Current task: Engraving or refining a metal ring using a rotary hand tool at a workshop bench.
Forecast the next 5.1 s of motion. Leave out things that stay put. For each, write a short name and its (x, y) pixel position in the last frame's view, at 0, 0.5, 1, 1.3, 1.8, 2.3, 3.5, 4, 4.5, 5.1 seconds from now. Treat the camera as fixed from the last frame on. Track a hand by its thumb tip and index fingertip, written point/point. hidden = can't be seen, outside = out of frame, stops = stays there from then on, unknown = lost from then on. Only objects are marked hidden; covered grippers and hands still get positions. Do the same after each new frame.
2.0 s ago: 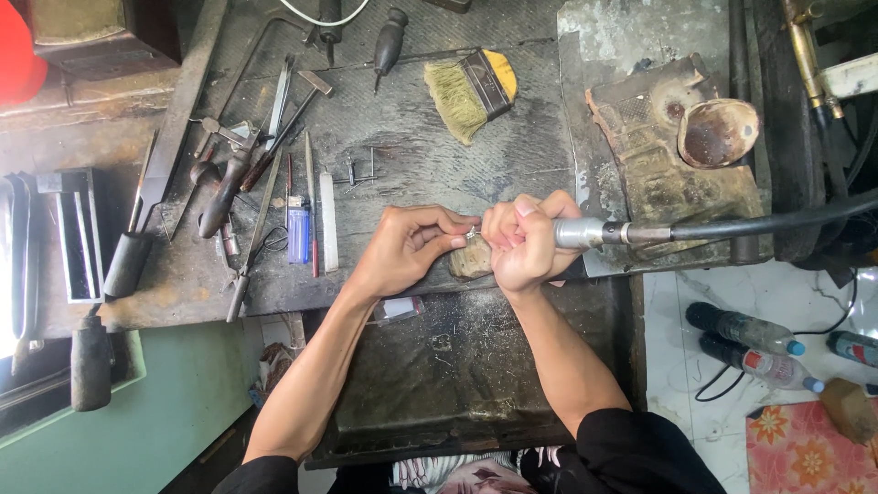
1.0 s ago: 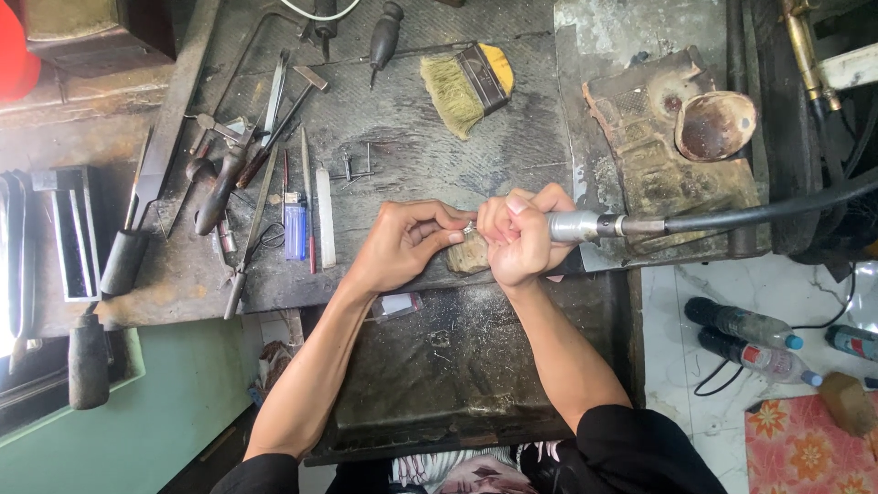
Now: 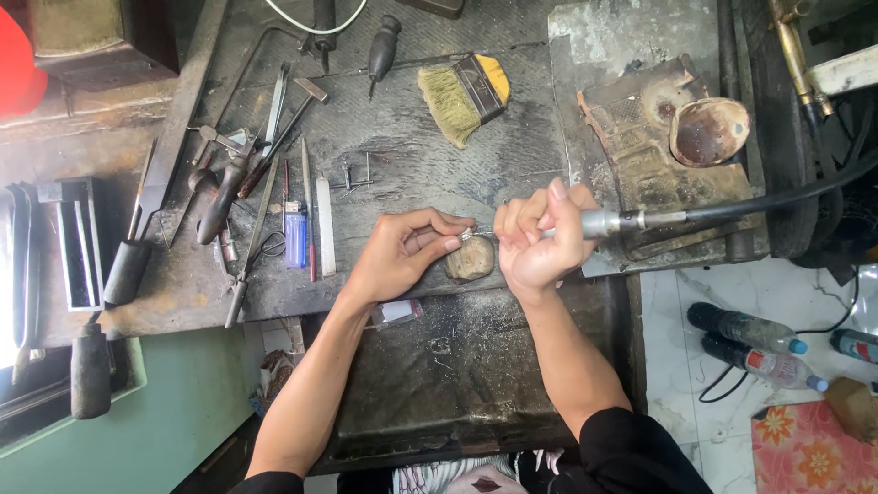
silver rotary tool handpiece with flexible shaft: (597, 224) (591, 225) (583, 234) (579, 235) (572, 234) (578, 235) (592, 232) (581, 232) (575, 237) (569, 233)
right hand: (566, 183)/(557, 226) (549, 190)/(552, 227) (533, 204)/(541, 234) (526, 206)/(534, 236) (513, 209)/(527, 237) (521, 207)/(532, 236) (537, 205)/(549, 234) (524, 207)/(535, 235) (518, 212)/(531, 240) (508, 215)/(526, 239)

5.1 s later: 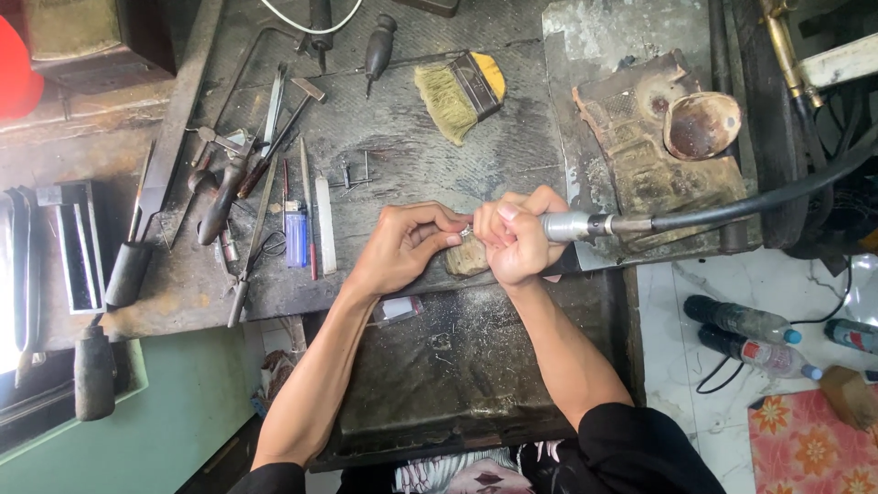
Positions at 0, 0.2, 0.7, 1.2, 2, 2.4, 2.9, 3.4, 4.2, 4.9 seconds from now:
small silver ring: (466, 232) (465, 233) (466, 232) (461, 232) (462, 232) (463, 232) (464, 232) (462, 230) (455, 223) (442, 211)
silver rotary tool handpiece with flexible shaft: (565, 226) (564, 224) (566, 224) (579, 223) (559, 225) (556, 222) (557, 223) (565, 218) (618, 224) (632, 223)
left hand: (461, 240)/(455, 241) (460, 238)/(455, 242) (458, 239)/(454, 240) (451, 238)/(447, 239) (452, 235)/(450, 236) (453, 236)/(451, 237) (456, 235)/(454, 237) (455, 235)/(454, 233) (447, 232)/(449, 202) (424, 204)/(437, 195)
right hand: (505, 209)/(523, 233) (502, 207)/(522, 232) (503, 205)/(524, 231) (518, 203)/(534, 230) (496, 208)/(517, 232) (493, 207)/(516, 229) (494, 207)/(517, 230) (502, 204)/(521, 226) (553, 208)/(569, 229) (567, 204)/(584, 229)

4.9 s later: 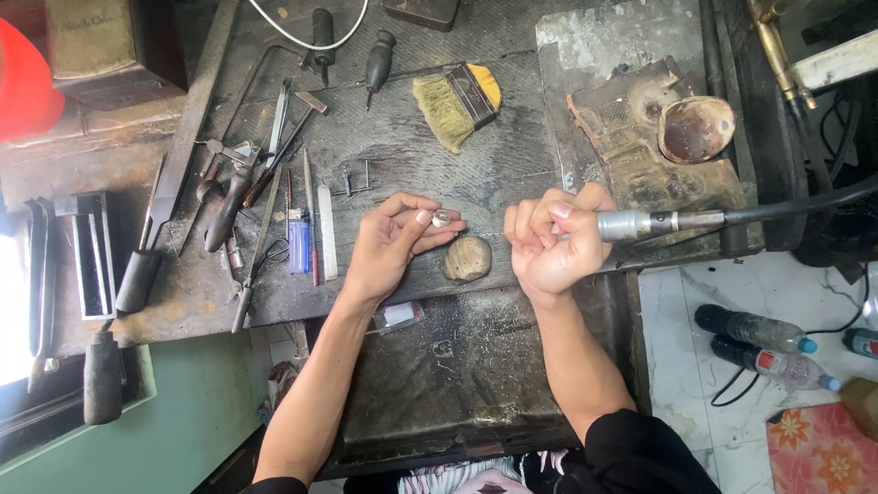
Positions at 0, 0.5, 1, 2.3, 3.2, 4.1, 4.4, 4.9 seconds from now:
small silver ring: (440, 218) (460, 240) (461, 239) (461, 239) (462, 240) (457, 235) (452, 230) (443, 220)
silver rotary tool handpiece with flexible shaft: (621, 225) (599, 219) (578, 230) (555, 241) (553, 235) (604, 236) (617, 239) (625, 235)
left hand: (423, 212)/(436, 204) (454, 248)/(463, 228) (453, 249)/(460, 232) (453, 248)/(449, 247) (454, 248)/(452, 246) (450, 246)/(453, 225) (447, 242)/(450, 218) (426, 217)/(437, 205)
right hand: (559, 208)/(576, 232) (574, 179)/(559, 213) (538, 193)/(540, 228) (503, 213)/(518, 244) (498, 213)/(516, 240) (544, 213)/(559, 236) (559, 214)/(570, 240) (566, 211)/(577, 238)

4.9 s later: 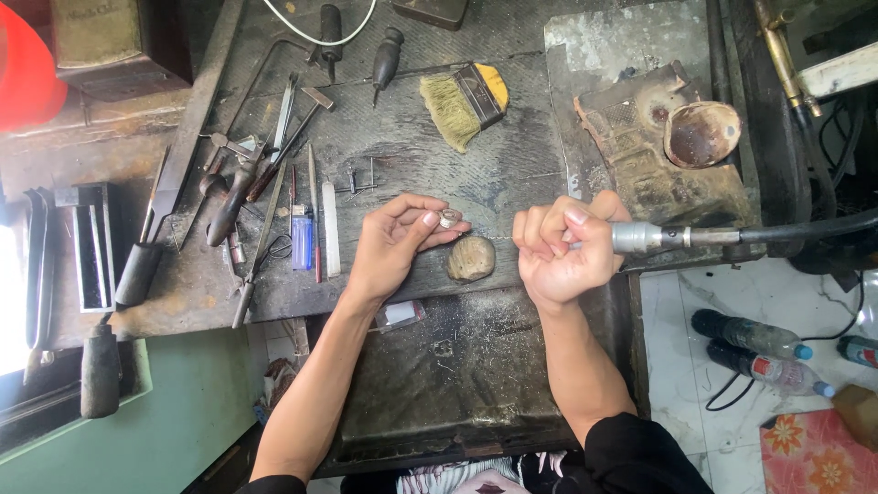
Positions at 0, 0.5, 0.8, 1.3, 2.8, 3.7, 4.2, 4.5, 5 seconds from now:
small silver ring: (449, 218) (448, 218) (447, 218) (449, 220) (464, 235) (464, 235) (448, 256) (454, 324) (459, 342)
silver rotary tool handpiece with flexible shaft: (635, 237) (633, 236) (636, 237) (643, 237) (625, 224) (621, 224) (636, 226) (645, 227) (648, 228)
left hand: (431, 215)/(443, 203) (430, 213)/(445, 202) (430, 212)/(443, 203) (433, 212)/(439, 211) (460, 244)/(462, 219) (465, 253)/(461, 220) (456, 274)/(450, 259) (450, 338)/(452, 324) (465, 357)/(459, 346)
right hand: (576, 213)/(586, 239) (577, 212)/(589, 239) (583, 212)/(589, 245) (595, 213)/(591, 257) (579, 203)/(582, 243) (581, 202)/(575, 243) (593, 203)/(588, 246) (585, 203)/(597, 225) (586, 206)/(598, 225)

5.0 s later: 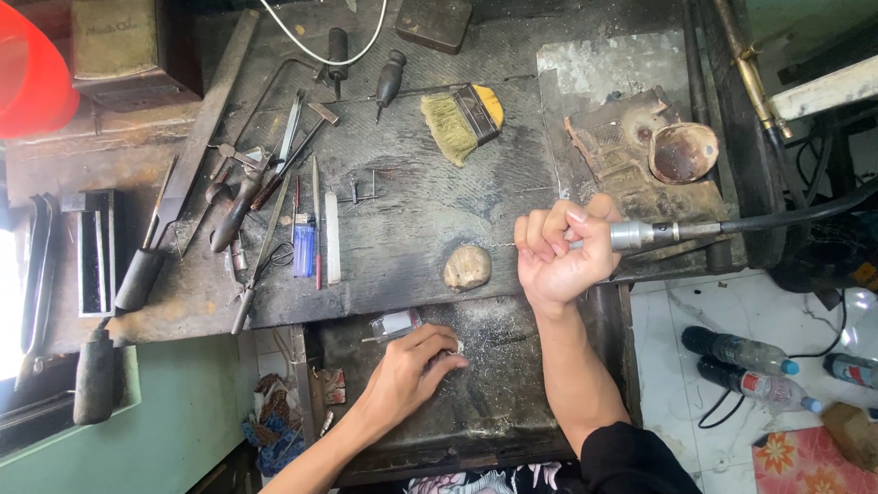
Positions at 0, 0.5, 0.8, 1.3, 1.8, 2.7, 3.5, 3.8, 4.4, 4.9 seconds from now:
small silver ring: (457, 349) (468, 242) (472, 249) (467, 247) (466, 247) (465, 247) (466, 247) (465, 250) stops
silver rotary tool handpiece with flexible shaft: (630, 235) (604, 235) (592, 237) (579, 243) (575, 245) (574, 250) (571, 245) (563, 242) stops
left hand: (463, 363)/(457, 352) (466, 253)/(467, 232) (465, 253)/(467, 249) (462, 255)/(460, 250) (459, 255)/(460, 249) (458, 254)/(458, 250) (460, 256)/(459, 252) (459, 257)/(459, 256) stops
right hand: (574, 216)/(585, 233) (553, 210)/(565, 237) (543, 212)/(553, 240) (533, 217)/(543, 244) (527, 218)/(540, 247) (526, 220)/(538, 249) (522, 219)/(535, 247) (510, 219)/(526, 245) (508, 220)/(526, 245) (502, 225)/(522, 247)

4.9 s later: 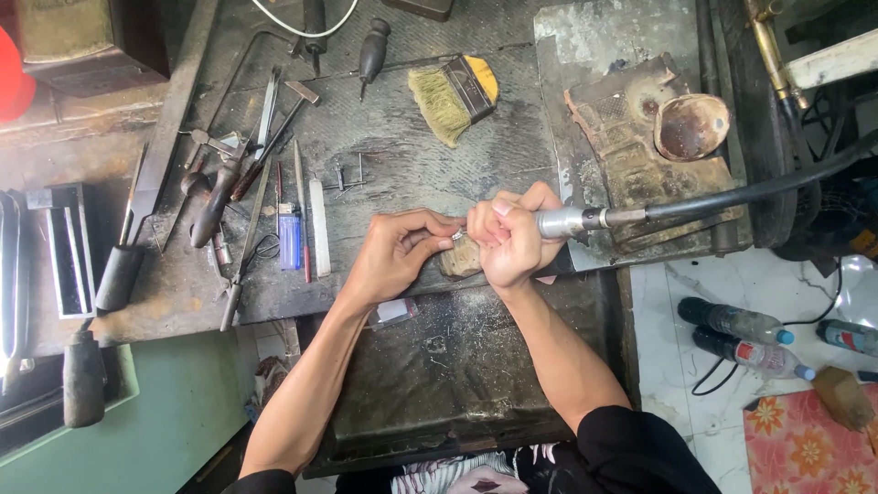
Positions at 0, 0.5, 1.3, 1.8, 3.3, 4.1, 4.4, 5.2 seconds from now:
silver rotary tool handpiece with flexible shaft: (560, 222) (558, 222) (603, 212) (576, 218) (559, 215) (588, 209) (605, 202) (578, 223)
right hand: (498, 204)/(519, 228) (493, 203)/(519, 228) (551, 170)/(554, 206) (533, 184)/(537, 218) (496, 199)/(520, 221) (534, 181)/(537, 211) (588, 162)/(565, 199) (537, 187)/(539, 219)

